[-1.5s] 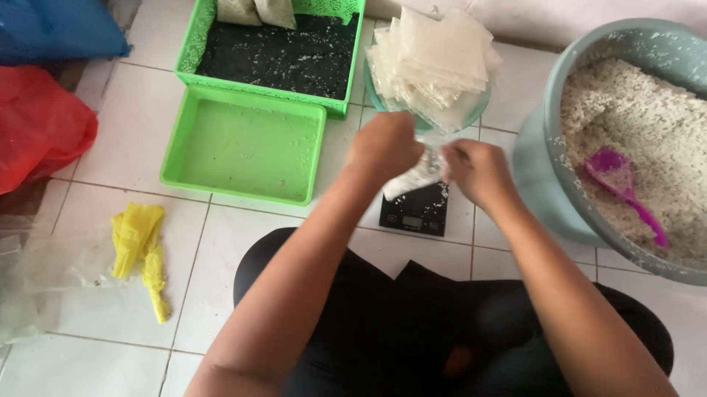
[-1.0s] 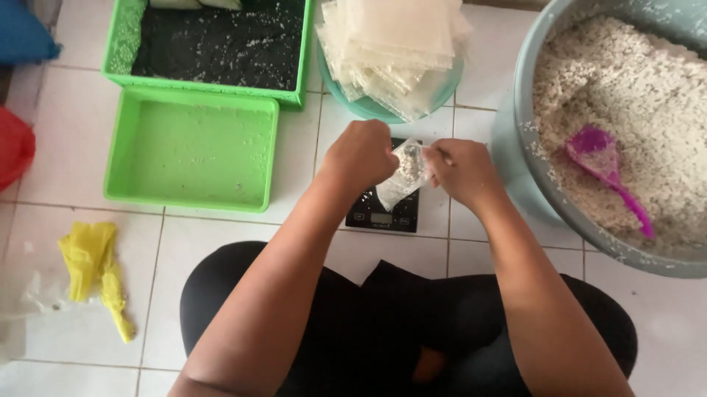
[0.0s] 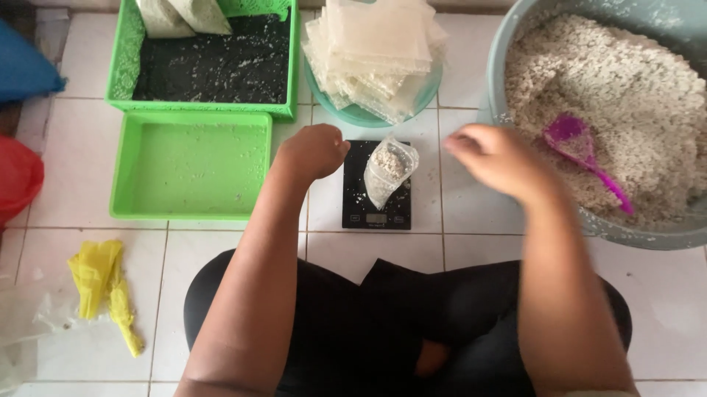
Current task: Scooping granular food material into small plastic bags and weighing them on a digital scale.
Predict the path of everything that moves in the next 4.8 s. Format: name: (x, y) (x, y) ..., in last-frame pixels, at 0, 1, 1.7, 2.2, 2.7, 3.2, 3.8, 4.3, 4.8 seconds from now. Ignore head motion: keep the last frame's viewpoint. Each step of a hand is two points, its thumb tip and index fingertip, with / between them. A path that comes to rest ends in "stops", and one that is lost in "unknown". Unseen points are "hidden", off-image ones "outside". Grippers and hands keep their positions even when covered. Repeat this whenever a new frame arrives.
purple plastic scoop: (579, 148) (560, 143) (568, 132) (595, 122) (504, 127) (424, 147) (413, 152) (463, 129) (592, 117)
left hand: (344, 144)/(340, 145) (345, 154)/(322, 144) (347, 154)/(324, 145) (347, 154)/(323, 146) (374, 146)/(351, 156) (373, 149)/(362, 150) (380, 148)/(363, 150) (345, 114)/(327, 128) (347, 124)/(321, 125)
right hand: (449, 147)/(449, 146) (579, 166)/(583, 174) (592, 146)/(580, 158) (634, 157)/(629, 148) (551, 146)/(541, 146) (466, 158)/(467, 154) (452, 169)/(457, 185) (508, 149)/(502, 142) (613, 144)/(612, 138)

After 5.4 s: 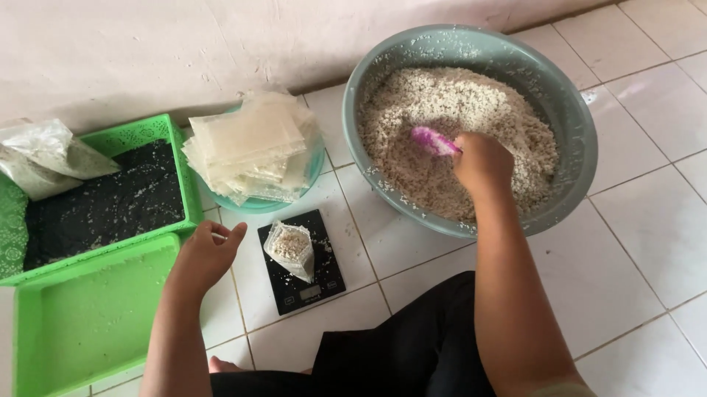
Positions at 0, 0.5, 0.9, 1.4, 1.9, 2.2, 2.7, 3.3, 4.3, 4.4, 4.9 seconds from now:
purple plastic scoop: (436, 141) (432, 121) (307, 220) (299, 228) (293, 238) (294, 242) (296, 241) (308, 231) (342, 195) (382, 169) (480, 121)
left hand: (246, 227)/(228, 240) (248, 223)/(235, 233) (267, 228)/(256, 256) (277, 239)/(273, 253) (277, 242)/(282, 261) (278, 241)/(284, 262) (273, 234)/(274, 242) (262, 227)/(253, 249) (251, 222)/(251, 224) (248, 222)/(246, 225) (254, 223)/(244, 228)
right hand: (457, 156)/(455, 153) (464, 142)/(462, 137) (348, 222)/(352, 227) (334, 238)/(342, 242) (323, 249)/(326, 253) (330, 244)/(330, 256) (326, 239)/(338, 248) (343, 226)/(347, 233) (383, 191)/(382, 198) (424, 168)/(428, 184) (505, 146)/(502, 137)

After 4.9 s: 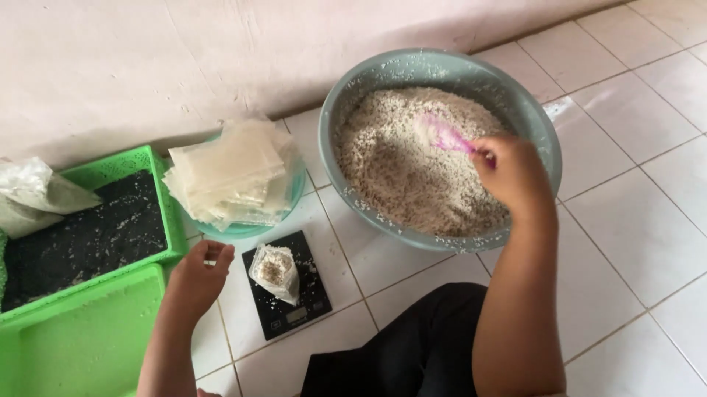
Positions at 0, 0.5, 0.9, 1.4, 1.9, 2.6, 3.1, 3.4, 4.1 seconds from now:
purple plastic scoop: (446, 136) (386, 148) (291, 225) (279, 255) (275, 264) (279, 260) (293, 237) (292, 239) (442, 136)
left hand: (237, 248)/(227, 252) (238, 249)/(234, 257) (249, 250)/(242, 274) (261, 259)/(262, 281) (259, 260)/(267, 286) (240, 250)/(243, 273) (227, 248)/(225, 268) (227, 244)/(224, 265) (235, 249)/(228, 274)
right hand: (471, 158)/(468, 150) (422, 168)/(418, 159) (327, 228)/(330, 227) (312, 257)/(320, 262) (307, 264)/(312, 277) (314, 247)/(327, 260) (327, 230)/(332, 232) (328, 230)/(331, 232) (487, 153)/(478, 148)

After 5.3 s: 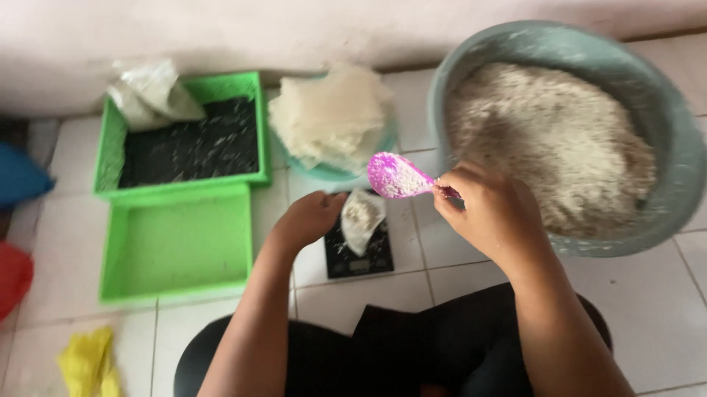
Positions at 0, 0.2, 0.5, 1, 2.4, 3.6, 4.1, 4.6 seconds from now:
purple plastic scoop: (402, 178) (382, 192) (365, 209) (361, 213) (426, 168) (626, 123) (598, 132) (390, 192)
left hand: (349, 194)/(336, 207) (354, 202)/(340, 217) (352, 206)/(336, 217) (349, 203)/(338, 222) (310, 168)/(306, 188) (317, 177)/(314, 191) (320, 179)/(315, 193) (356, 202)/(332, 231)
right hand: (445, 191)/(446, 194) (421, 205)/(426, 211) (403, 218)/(410, 232) (388, 220)/(396, 232) (473, 177)/(467, 171) (670, 152)/(668, 146) (642, 159)/(629, 151) (426, 199)/(432, 206)

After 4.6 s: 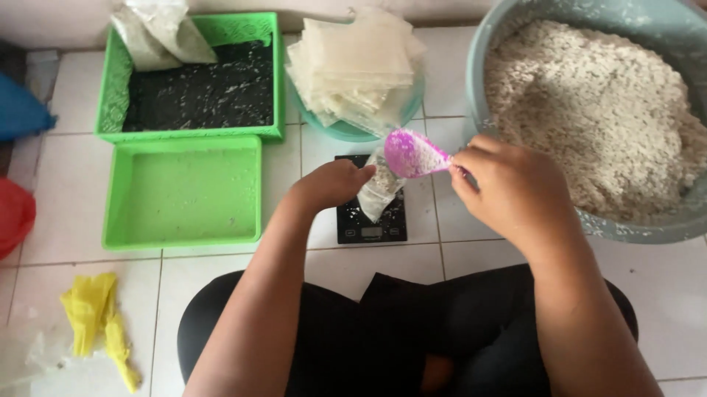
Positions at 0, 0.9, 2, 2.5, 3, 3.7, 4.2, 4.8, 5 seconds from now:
purple plastic scoop: (419, 156) (387, 173) (437, 142) (425, 154) (428, 151) stops
left hand: (377, 166)/(348, 195) (376, 164)/(358, 180) (356, 125)/(348, 130) (367, 163)/(397, 140) (366, 166)/(387, 154) (356, 175)/(390, 158) (358, 170)/(387, 152) (378, 163)/(367, 162) (377, 165)/(386, 157)
right hand: (458, 166)/(464, 174) (415, 185)/(424, 195) (487, 150)/(482, 146) (470, 156)/(468, 156) (473, 155)/(473, 154) (472, 156)/(468, 156) (475, 156)/(473, 155) stops

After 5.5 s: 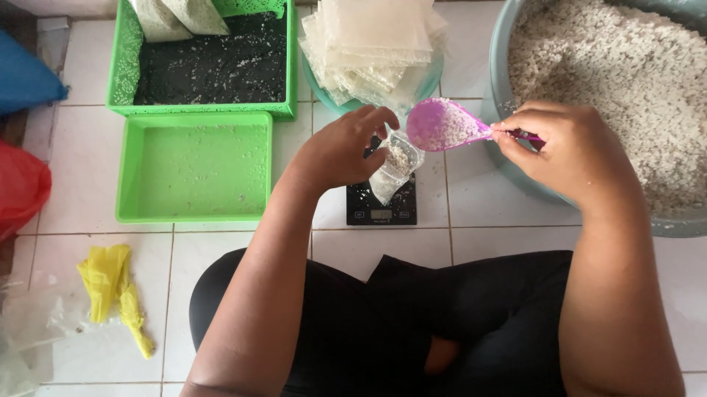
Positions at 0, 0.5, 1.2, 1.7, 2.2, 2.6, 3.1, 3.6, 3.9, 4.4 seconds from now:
purple plastic scoop: (449, 126) (449, 126) (444, 129) (442, 128) (445, 126) (442, 125) (447, 124) (600, 106) (639, 152) (573, 135)
left hand: (385, 152)/(395, 133) (400, 144)/(383, 137) (379, 135)/(411, 122) (387, 141)/(412, 120) (375, 137)/(398, 120) (379, 138)/(404, 124) (388, 133)/(401, 113) (363, 138)/(351, 117) (363, 133)/(357, 117) (376, 128)/(381, 107)
right hand: (500, 130)/(501, 133) (501, 130)/(498, 131) (495, 133)/(493, 133) (493, 133)/(493, 131) (498, 130)/(497, 130) (494, 129)/(494, 133) (497, 132)/(497, 128) (670, 130)/(650, 128) (678, 165)/(668, 164) (586, 153)/(580, 152)

